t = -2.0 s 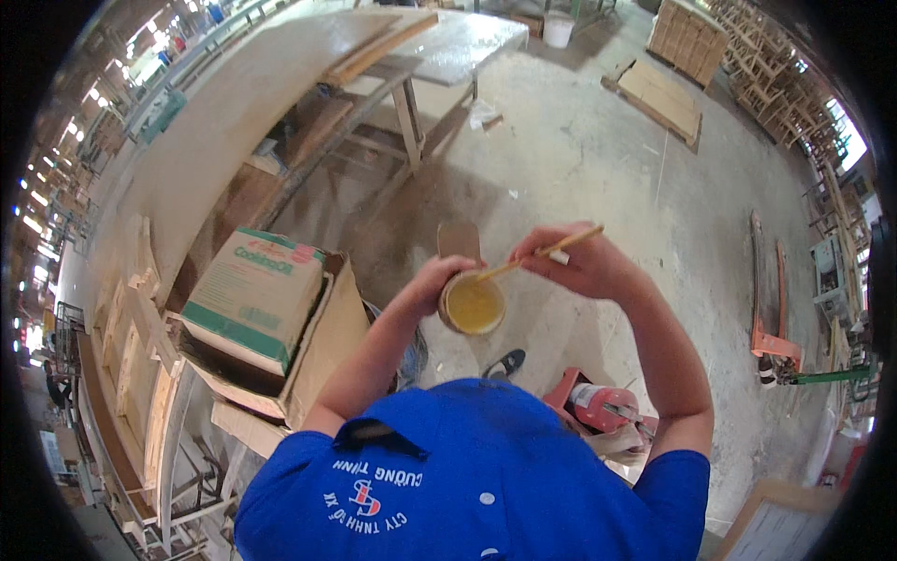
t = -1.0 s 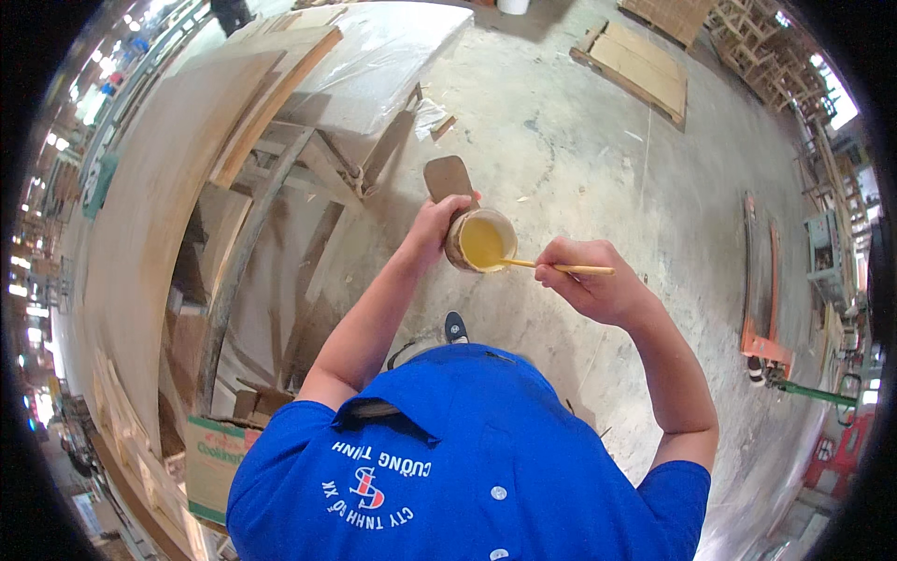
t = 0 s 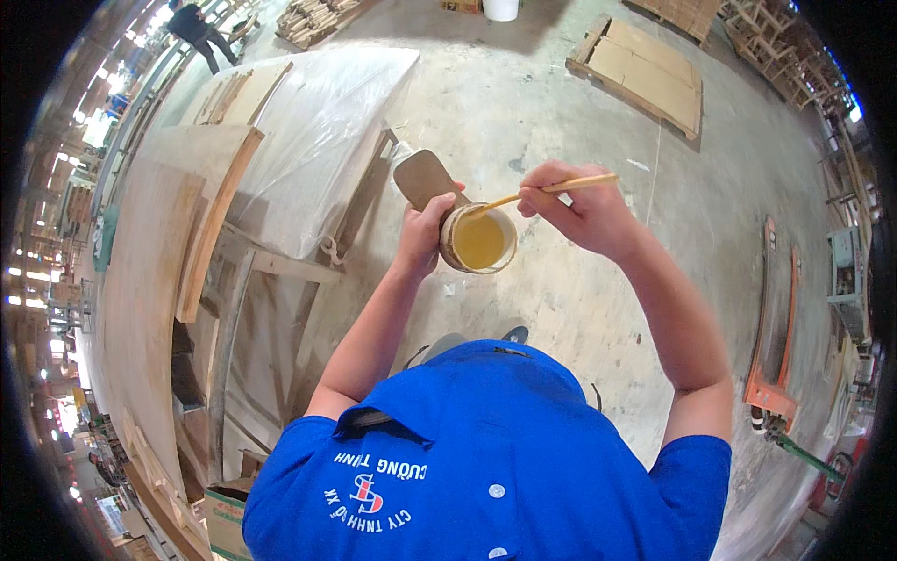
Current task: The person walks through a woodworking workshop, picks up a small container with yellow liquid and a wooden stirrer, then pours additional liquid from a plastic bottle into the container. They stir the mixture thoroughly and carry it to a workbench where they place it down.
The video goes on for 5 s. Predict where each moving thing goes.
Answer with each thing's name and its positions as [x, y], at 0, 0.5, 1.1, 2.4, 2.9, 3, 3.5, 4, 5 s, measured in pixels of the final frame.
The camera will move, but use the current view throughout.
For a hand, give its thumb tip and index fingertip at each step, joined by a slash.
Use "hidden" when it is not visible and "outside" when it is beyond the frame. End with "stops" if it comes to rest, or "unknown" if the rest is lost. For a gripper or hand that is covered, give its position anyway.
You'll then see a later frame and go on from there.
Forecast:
small glue cup with flat brown base: [476, 238] [471, 90] [445, 33] outside outside outside outside outside outside
thin wooden stirring stick: [541, 192] [556, 66] [484, 12] outside outside outside outside outside outside
left hand: [448, 196]/[459, 189] [429, 73]/[429, 64] [414, 25]/[412, 22] outside outside outside outside outside outside
right hand: [525, 198]/[527, 195] [543, 60]/[546, 68] [474, 9]/[478, 19] outside outside outside outside outside outside

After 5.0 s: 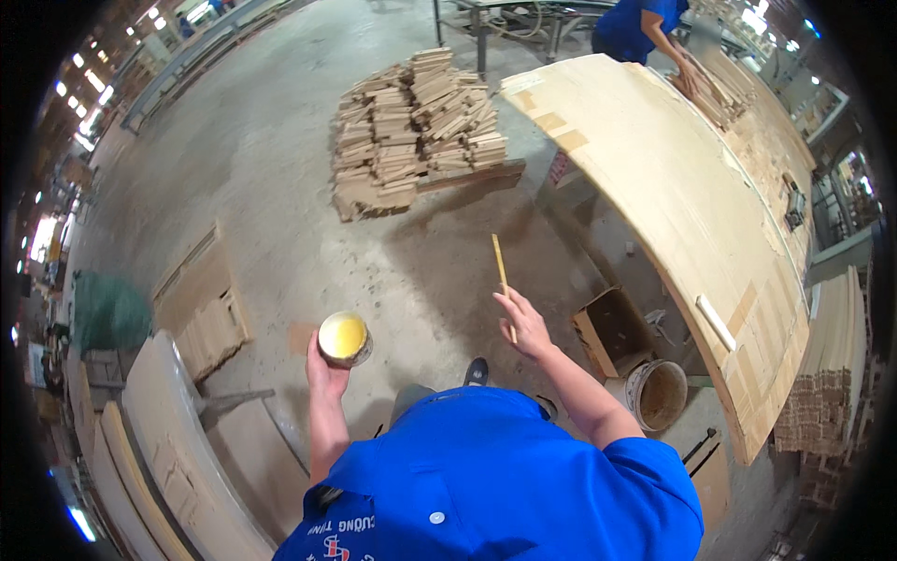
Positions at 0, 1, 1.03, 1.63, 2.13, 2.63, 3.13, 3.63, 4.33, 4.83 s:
small glue cup with flat brown base: [343, 339] [411, 105] [413, 106] [402, 90] [374, 77] [435, 48] [500, 40] [532, 27] [527, 5] outside
thin wooden stirring stick: [503, 285] [606, 144] [608, 139] [594, 63] [540, 64] [546, 57] [561, 37] [583, 13] [599, 16] [608, 2]
left hand: [315, 330]/[335, 320] [436, 105]/[449, 114] [435, 102]/[448, 111] [394, 72]/[407, 77] [368, 62]/[379, 66] [430, 32]/[441, 39] [499, 27]/[508, 36] [531, 18]/[538, 23] outside outside
right hand: [508, 322]/[499, 296] [568, 157]/[590, 134] [574, 151]/[597, 129] [571, 73]/[580, 62] [525, 70]/[533, 69] [532, 63]/[540, 62] [554, 40]/[558, 38] [579, 21]/[580, 13] [590, 18]/[596, 15] [601, 3]/[606, 2]

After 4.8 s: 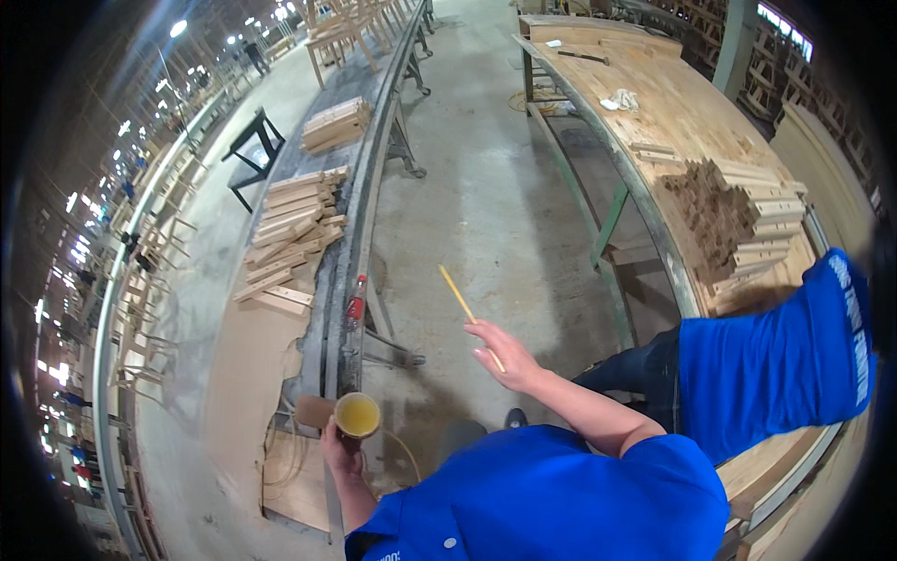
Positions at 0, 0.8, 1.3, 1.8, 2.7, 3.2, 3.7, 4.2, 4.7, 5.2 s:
small glue cup with flat brown base: [356, 417] [412, 191] [455, 125] [491, 85] [582, 70] [597, 74] [592, 74] [591, 63] [585, 52] [585, 52]
thin wooden stirring stick: [472, 318] [538, 200] [549, 120] [566, 94] [600, 79] [596, 75] [591, 69] [593, 71] [589, 69] [585, 66]
left hand: [332, 418]/[339, 412] [394, 182]/[399, 183] [443, 115]/[447, 117] [483, 78]/[487, 79] [579, 64]/[580, 67] [593, 68]/[591, 70] [571, 63]/[574, 61] [585, 56]/[584, 59] [581, 53]/[583, 56] [581, 39]/[581, 41]
right hand: [475, 356]/[471, 327] [526, 219]/[534, 210] [527, 140]/[541, 129] [550, 112]/[559, 105] [594, 89]/[597, 90] [590, 82]/[591, 83] stops

